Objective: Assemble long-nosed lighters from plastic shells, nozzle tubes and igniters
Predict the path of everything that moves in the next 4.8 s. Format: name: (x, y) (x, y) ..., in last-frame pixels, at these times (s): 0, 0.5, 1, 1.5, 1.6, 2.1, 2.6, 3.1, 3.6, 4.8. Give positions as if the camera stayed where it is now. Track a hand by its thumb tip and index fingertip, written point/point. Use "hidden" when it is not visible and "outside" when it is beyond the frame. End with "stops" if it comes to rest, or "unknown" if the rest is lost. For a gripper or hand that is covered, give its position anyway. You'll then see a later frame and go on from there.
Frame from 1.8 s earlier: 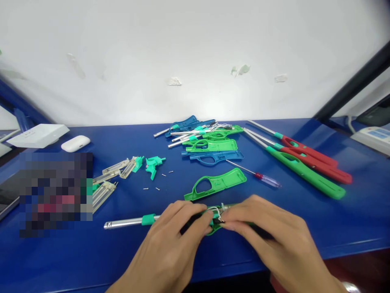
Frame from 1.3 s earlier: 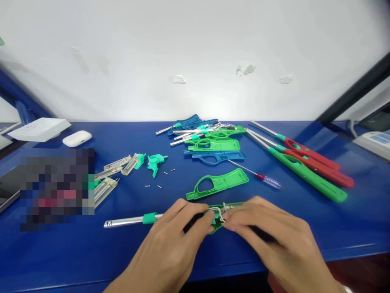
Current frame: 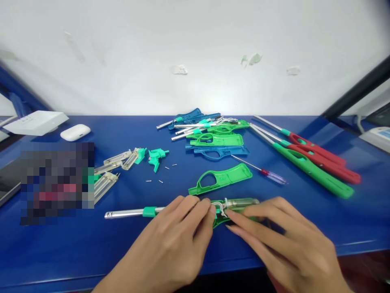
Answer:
left hand: (209, 224)/(215, 214) (205, 221)/(216, 212) (195, 217)/(215, 200) (203, 217)/(211, 218) (201, 217)/(211, 217) (200, 219)/(214, 217) (203, 220)/(214, 217) (199, 221)/(214, 217) (197, 220)/(214, 213) (195, 221)/(212, 220)
right hand: (243, 225)/(230, 217) (245, 226)/(237, 202) (245, 221)/(238, 200) (253, 214)/(243, 211) (254, 214)/(242, 212) (259, 215)/(238, 208) (265, 210)/(238, 207) (262, 209)/(234, 204) (269, 213)/(237, 204) (255, 208)/(225, 218)

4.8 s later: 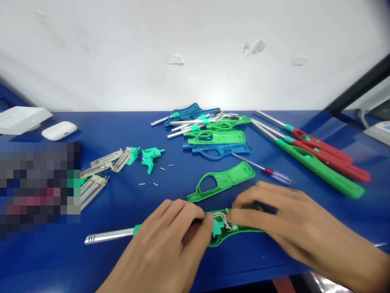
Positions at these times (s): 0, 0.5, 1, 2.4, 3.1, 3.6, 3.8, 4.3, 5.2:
left hand: (194, 231)/(213, 228) (204, 225)/(215, 227) (196, 223)/(213, 227) (185, 227)/(207, 228) (198, 223)/(203, 237) (206, 229)/(202, 238) (207, 229)/(203, 238) (204, 237)/(204, 239) (197, 240)/(217, 234)
right hand: (261, 212)/(227, 225) (259, 214)/(226, 223) (259, 215)/(223, 217) (256, 217)/(216, 221) (248, 224)/(232, 217) (255, 216)/(228, 213) (258, 224)/(227, 212) (259, 238)/(239, 194) (261, 230)/(229, 220)

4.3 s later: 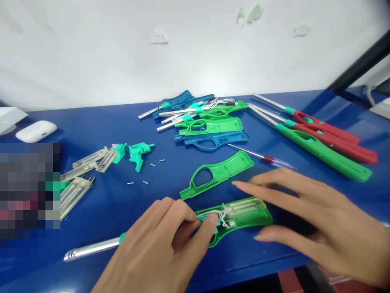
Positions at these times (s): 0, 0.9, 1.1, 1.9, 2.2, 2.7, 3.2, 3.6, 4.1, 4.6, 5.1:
green lighter body with metal nozzle: (213, 224) (212, 222) (213, 220) (214, 223) (215, 224) (217, 226) (221, 221) (219, 221) (208, 221) stops
green plastic shell half: (220, 173) (220, 173) (220, 173) (220, 173) (220, 173) (220, 173) (220, 173) (220, 173) (220, 173) (219, 173) (257, 176)
left hand: (199, 235)/(199, 237) (192, 239)/(213, 231) unknown
right hand: (258, 233)/(235, 188) (260, 224)/(226, 216) (261, 225)/(226, 212) (260, 223)/(227, 208) (259, 222)/(230, 210) (267, 224)/(232, 210) (269, 222)/(232, 212) (261, 226)/(234, 211) (277, 207)/(250, 188) (248, 172)/(220, 169) (280, 188)/(261, 164)

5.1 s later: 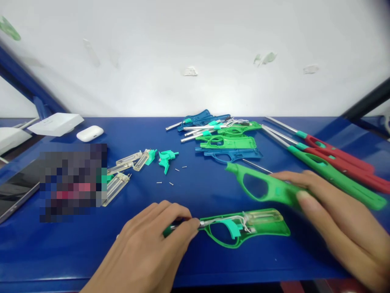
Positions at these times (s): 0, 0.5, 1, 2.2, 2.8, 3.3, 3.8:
green lighter body with metal nozzle: (222, 225) (222, 228) (220, 230) (220, 235) (221, 231) (220, 229) (222, 228)
green plastic shell half: (271, 188) (261, 219) (246, 230) (246, 232) (242, 227) stops
left hand: (177, 229)/(201, 227) (178, 234)/(201, 226) (187, 241)/(208, 219) (176, 246)/(209, 226) (210, 230)/(219, 210) (199, 223)/(218, 216) (201, 222)/(219, 222)
right hand: (292, 201)/(274, 179) (281, 235)/(257, 205) (256, 240)/(240, 212) (281, 254)/(251, 228) (270, 236)/(241, 219) (260, 239)/(234, 217) (258, 234)/(240, 214)

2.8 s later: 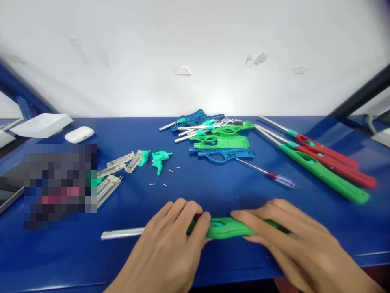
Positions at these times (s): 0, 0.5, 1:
left hand: (203, 230)/(212, 209) (192, 224)/(211, 216) (194, 223)/(211, 222)
right hand: (261, 234)/(233, 218) (252, 237)/(227, 216) (250, 232)/(233, 213)

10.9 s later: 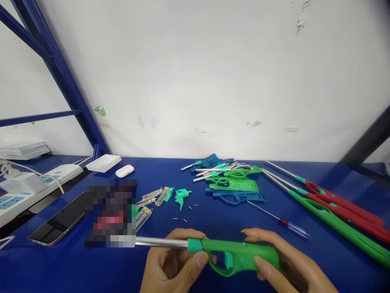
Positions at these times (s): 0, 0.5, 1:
green lighter body with metal nozzle: hidden (215, 246) (214, 262)
green plastic shell half: hidden (239, 249) (235, 261)

